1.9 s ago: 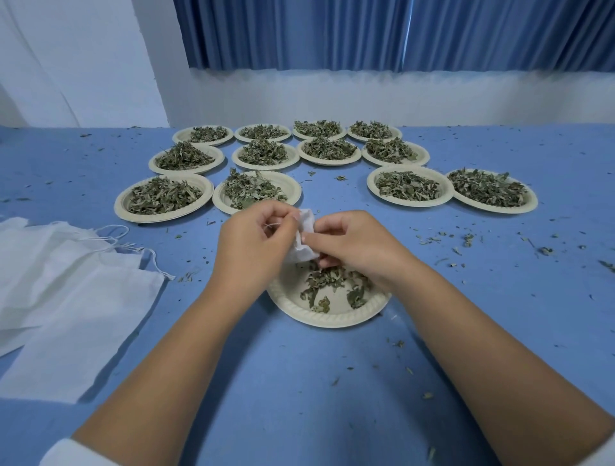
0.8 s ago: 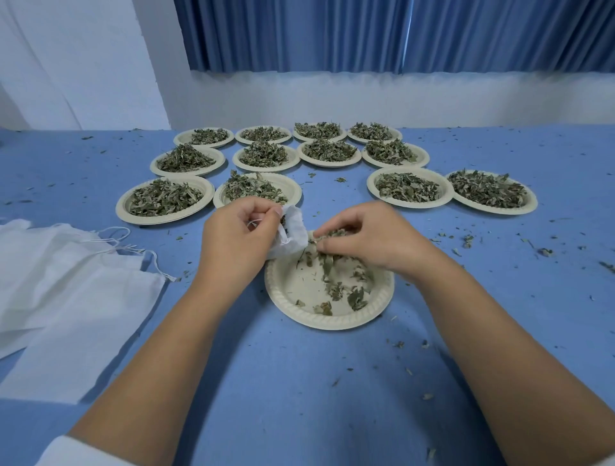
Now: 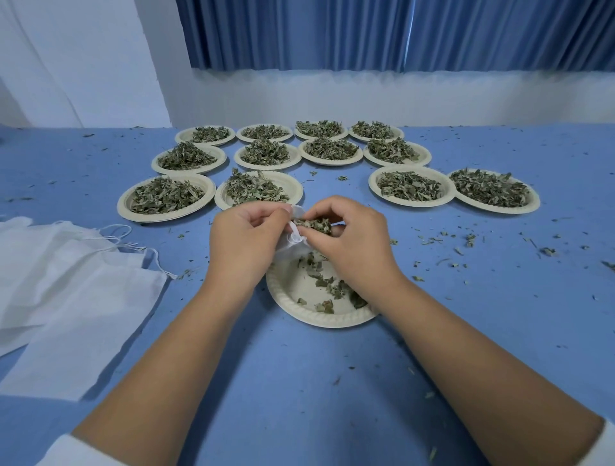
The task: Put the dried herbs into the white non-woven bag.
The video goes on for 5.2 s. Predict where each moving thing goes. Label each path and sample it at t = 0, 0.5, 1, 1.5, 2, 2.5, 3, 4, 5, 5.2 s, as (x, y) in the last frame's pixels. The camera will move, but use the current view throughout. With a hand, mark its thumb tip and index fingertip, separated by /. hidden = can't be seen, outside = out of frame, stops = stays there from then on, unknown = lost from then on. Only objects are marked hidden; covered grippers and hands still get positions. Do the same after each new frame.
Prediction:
white non-woven drawstring bag: (290, 238) (293, 242) (295, 243) (300, 243) (307, 241) (317, 253) (306, 242) (292, 232) stops
bunch of dried herbs: (315, 226) (313, 229) (303, 226) (311, 238) hidden hidden hidden hidden hidden hidden
left hand: (288, 210)/(300, 209) (290, 212)/(300, 215) (291, 211)/(300, 212) (297, 213)/(305, 211) (301, 216)/(311, 216) (323, 229)/(332, 235) (298, 215)/(309, 217) (279, 203)/(288, 206) (283, 208)/(292, 209) (285, 208)/(293, 211)
right hand: (300, 227)/(302, 218) (307, 234)/(299, 216) (312, 221)/(298, 216) (303, 225)/(315, 216) (298, 241)/(298, 224) (316, 248)/(321, 249) (298, 227)/(291, 228) (342, 249)/(302, 262) (364, 248)/(339, 253) (354, 247)/(321, 258)

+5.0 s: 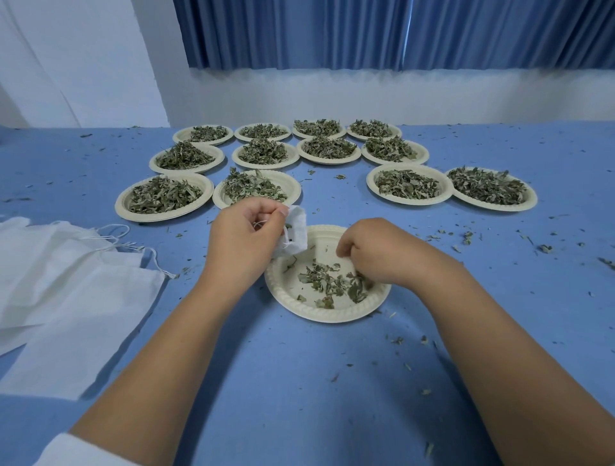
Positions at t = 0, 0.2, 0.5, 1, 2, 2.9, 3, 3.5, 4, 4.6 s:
white non-woven drawstring bag: (292, 233) (293, 234) (294, 234) (289, 231) (295, 234) (296, 241) (297, 242) (296, 242) (307, 244) (296, 228)
bunch of dried herbs: (333, 284) (333, 284) (321, 288) (306, 285) (330, 224) (307, 232) (307, 232) (303, 229) hidden hidden
left hand: (281, 206)/(290, 208) (282, 206)/(290, 209) (284, 207)/(292, 209) (278, 201)/(284, 206) (283, 207)/(292, 209) (294, 213)/(302, 214) (295, 213)/(303, 214) (293, 210)/(303, 211) (307, 219)/(316, 222) (281, 200)/(289, 204)
right hand: (361, 246)/(337, 251) (352, 245)/(319, 257) (341, 261)/(330, 284) (305, 304)/(278, 270) (311, 229)/(308, 223) (306, 221)/(298, 220) (305, 223)/(298, 220) (303, 223)/(300, 218) (304, 240)/(309, 239) (330, 244)/(312, 249)

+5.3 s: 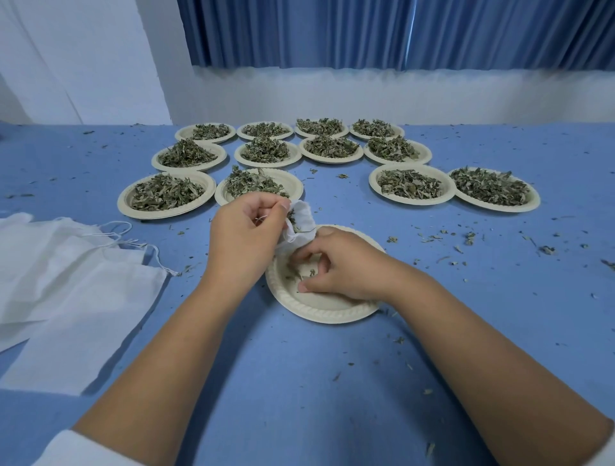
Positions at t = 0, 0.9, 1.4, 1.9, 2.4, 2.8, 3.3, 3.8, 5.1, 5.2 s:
white non-woven drawstring bag: (299, 227) (298, 226) (301, 237) (302, 232) (295, 227) (295, 227) (296, 234) (309, 236) (316, 245) (316, 247)
left hand: (284, 199)/(291, 203) (283, 198)/(290, 203) (300, 210)/(310, 210) (295, 206)/(303, 208) (281, 197)/(289, 201) (281, 197)/(289, 201) (292, 203)/(300, 207) (303, 205)/(313, 210) (316, 215)/(326, 223) (317, 219)/(328, 227)
right hand: (295, 288)/(286, 263) (323, 216)/(322, 215) (307, 232)/(298, 222) (308, 225)/(313, 216) (316, 292)/(309, 276) (318, 285)/(311, 292) (310, 228)/(303, 220) (307, 235)/(302, 215) (313, 238)/(314, 248) (309, 241)/(317, 251)

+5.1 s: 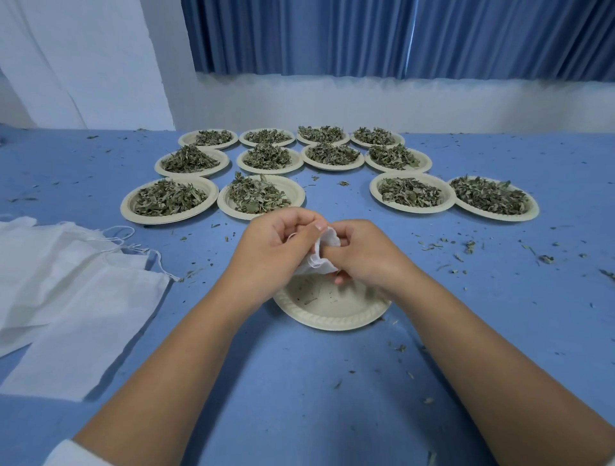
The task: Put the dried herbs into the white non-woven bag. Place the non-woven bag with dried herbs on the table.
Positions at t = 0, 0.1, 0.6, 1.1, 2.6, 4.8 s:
white non-woven drawstring bag: (318, 253) (318, 254) (318, 247) (335, 197) (594, 209) hidden
beige paper plate: (332, 283) (332, 283) (332, 283) (332, 283) (407, 263) (292, 274)
left hand: (318, 223)/(328, 231) (320, 227)/(330, 235) (312, 222)/(320, 224) (339, 242)/(346, 214) (352, 242)/(350, 242) (261, 249)/(263, 249)
right hand: (314, 245)/(316, 255) (311, 249)/(318, 258) (321, 207)/(305, 263) (351, 221)/(349, 222) (584, 225)/(583, 222) (236, 178)/(237, 186)

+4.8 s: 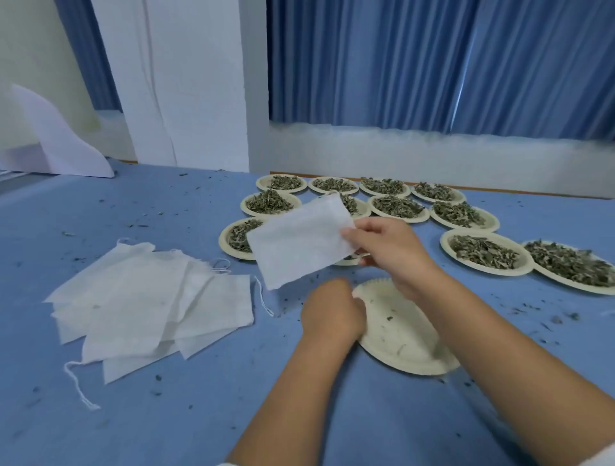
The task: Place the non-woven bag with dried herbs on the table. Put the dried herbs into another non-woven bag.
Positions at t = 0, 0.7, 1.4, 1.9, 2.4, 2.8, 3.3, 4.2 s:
white non-woven drawstring bag: (301, 240) (396, 238) (379, 244) (384, 259) (368, 248) (336, 232) (366, 247) (387, 274)
beige paper plate: (407, 327) (322, 302) (303, 310) stops
beige paper plate with dried herbs: (486, 253) (486, 253) (486, 253) (487, 251) (466, 269) (420, 303) (422, 322) (420, 323)
left hand: (349, 294)/(348, 294) (283, 272)/(275, 260) (392, 251)/(396, 258) (399, 271)/(398, 271) (353, 240)/(355, 256) (321, 219)/(318, 218) (354, 233)/(352, 228) (379, 255)/(377, 250)
right hand: (342, 229)/(341, 237) (436, 233)/(427, 260) (407, 271)/(393, 262) (479, 277)/(486, 260) (448, 284)/(444, 276) (384, 330)/(386, 316) (389, 340)/(412, 331) (409, 282)/(400, 281)

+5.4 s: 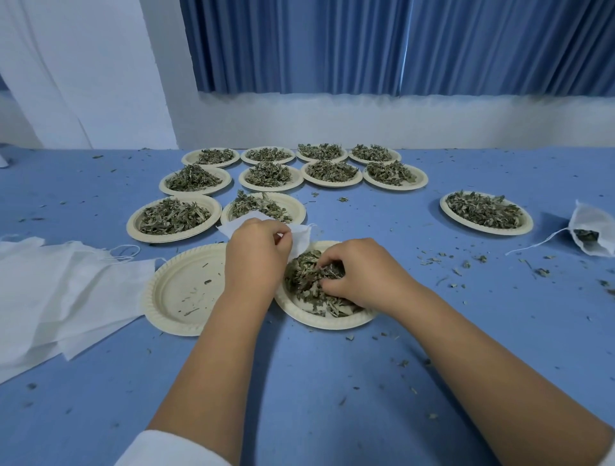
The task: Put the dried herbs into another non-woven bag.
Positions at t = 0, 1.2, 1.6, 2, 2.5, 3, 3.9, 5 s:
white non-woven drawstring bag: (292, 235) (298, 238) (304, 258) (301, 259) (238, 256) (244, 244) (301, 261) (314, 252)
clump of dried herbs: (324, 274) (331, 217) (322, 224) (322, 238) (319, 242) stops
left hand: (283, 228)/(287, 226) (288, 228)/(293, 226) (301, 230)/(314, 236) (300, 231)/(311, 230) (307, 233)/(318, 235) (318, 234)/(325, 238) (306, 228)/(314, 231) (305, 223)/(315, 227)
right hand: (320, 277)/(312, 262) (333, 214)/(338, 196) (324, 221)/(326, 206) (327, 245)/(319, 237) (321, 239)/(318, 252) (326, 238)/(325, 242) (313, 242)/(313, 247) (317, 231)/(330, 222)

